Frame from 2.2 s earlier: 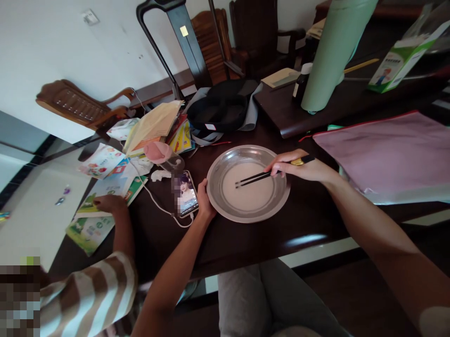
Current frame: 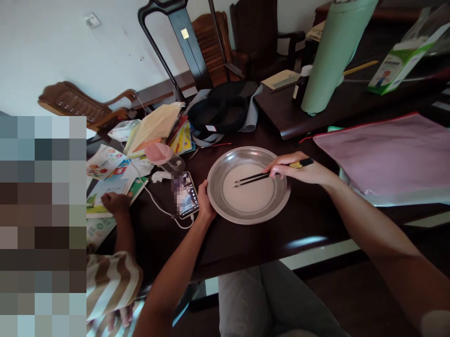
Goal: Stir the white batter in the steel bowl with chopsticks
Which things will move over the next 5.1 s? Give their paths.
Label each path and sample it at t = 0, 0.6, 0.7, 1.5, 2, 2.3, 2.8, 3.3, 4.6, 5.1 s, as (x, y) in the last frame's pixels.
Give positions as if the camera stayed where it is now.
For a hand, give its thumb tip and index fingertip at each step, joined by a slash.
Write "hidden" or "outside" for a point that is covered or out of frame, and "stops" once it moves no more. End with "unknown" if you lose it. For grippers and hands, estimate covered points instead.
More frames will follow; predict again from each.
pair of black chopsticks with gold bands: (271, 174) (290, 166) (285, 174) (291, 166) (286, 172) (284, 166) (289, 167) (288, 171) (287, 172) (279, 178)
right hand: (272, 169)/(272, 178) (282, 156)/(285, 170) (278, 164)/(283, 178) (282, 155)/(286, 169) (278, 163)/(283, 177) (277, 159)/(280, 170) (280, 156)/(283, 171) (280, 160)/(284, 175) (279, 163)/(283, 177) (275, 171)/(279, 182)

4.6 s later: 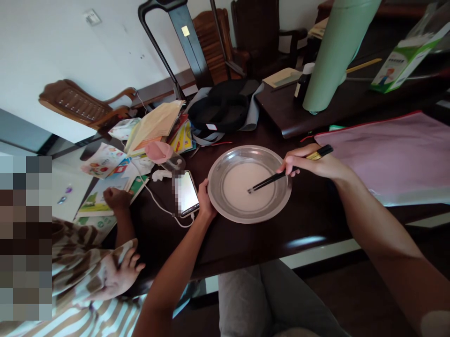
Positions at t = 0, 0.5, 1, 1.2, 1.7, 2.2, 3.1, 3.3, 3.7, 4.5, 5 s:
pair of black chopsticks with gold bands: (288, 171) (280, 177) (271, 177) (291, 163) (291, 168) (287, 173) (281, 177) (280, 167) (285, 166) (278, 171) (293, 165)
right hand: (280, 162)/(284, 176) (276, 169)/(279, 181) (273, 174)/(273, 181) (282, 155)/(284, 169) (284, 159)/(286, 174) (281, 165)/(284, 178) (280, 172)/(280, 182) (280, 161)/(279, 172) (281, 159)/(282, 170) (278, 165)/(278, 174) (285, 155)/(287, 169)

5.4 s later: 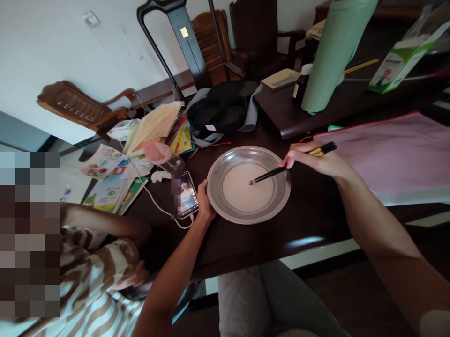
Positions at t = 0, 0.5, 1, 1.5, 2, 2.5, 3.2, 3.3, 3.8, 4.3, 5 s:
pair of black chopsticks with gold bands: (290, 166) (292, 171) (278, 178) (273, 175) (285, 166) (292, 167) (282, 168) (291, 166) (291, 170) (278, 177) (292, 167)
right hand: (282, 157)/(285, 171) (283, 161)/(287, 176) (276, 171)/(279, 182) (274, 170)/(275, 179) (280, 160)/(281, 171) (282, 157)/(286, 171) (278, 162)/(279, 173) (283, 157)/(285, 171) (282, 159)/(285, 174) (277, 171)/(277, 180) (282, 159)/(285, 171)

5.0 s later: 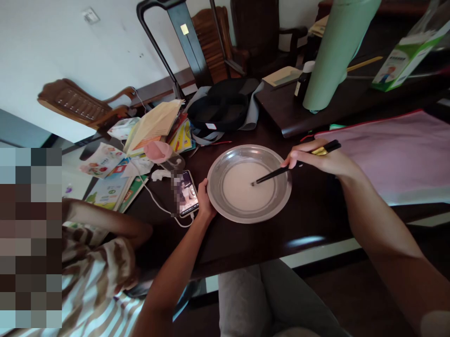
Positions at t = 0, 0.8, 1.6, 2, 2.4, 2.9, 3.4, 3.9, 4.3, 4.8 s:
pair of black chopsticks with gold bands: (293, 166) (289, 165) (284, 166) (281, 166) (278, 169) (291, 166) (291, 171) (282, 176) (284, 175) (272, 177)
right hand: (283, 157)/(286, 170) (282, 157)/(284, 170) (280, 160)/(281, 171) (278, 161)/(279, 172) (276, 163)/(276, 173) (283, 158)/(285, 171) (283, 161)/(286, 175) (280, 169)/(280, 180) (280, 167)/(283, 180) (275, 173)/(275, 182)

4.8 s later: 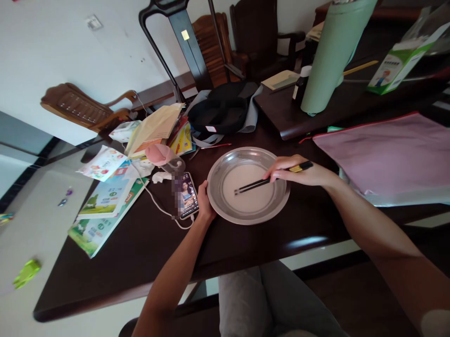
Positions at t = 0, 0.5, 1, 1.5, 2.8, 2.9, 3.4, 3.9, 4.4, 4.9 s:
pair of black chopsticks with gold bands: (271, 179) (271, 176) (280, 169) (291, 167) (289, 171) (279, 179) (271, 179) (274, 172) (283, 169) (290, 171)
right hand: (273, 175)/(274, 184) (273, 172)/(273, 180) (277, 164)/(277, 174) (283, 160)/(285, 172) (281, 162)/(286, 176) (277, 172)/(278, 183) (273, 176)/(273, 184) (273, 169)/(273, 177) (278, 163)/(279, 174) (282, 161)/(284, 176)

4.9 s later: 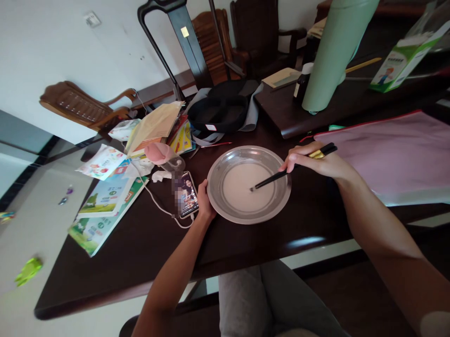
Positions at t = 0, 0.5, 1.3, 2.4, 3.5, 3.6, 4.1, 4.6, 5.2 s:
pair of black chopsticks with gold bands: (291, 169) (284, 175) (289, 170) (274, 173) (279, 179) (272, 175) (280, 170) (291, 172) (273, 180)
right hand: (282, 160)/(285, 174) (279, 167)/(281, 180) (283, 159)/(285, 174) (274, 170)/(273, 178) (277, 172)/(278, 183) (275, 173)/(274, 180) (278, 165)/(277, 175) (282, 161)/(285, 177) (275, 174)/(274, 184)

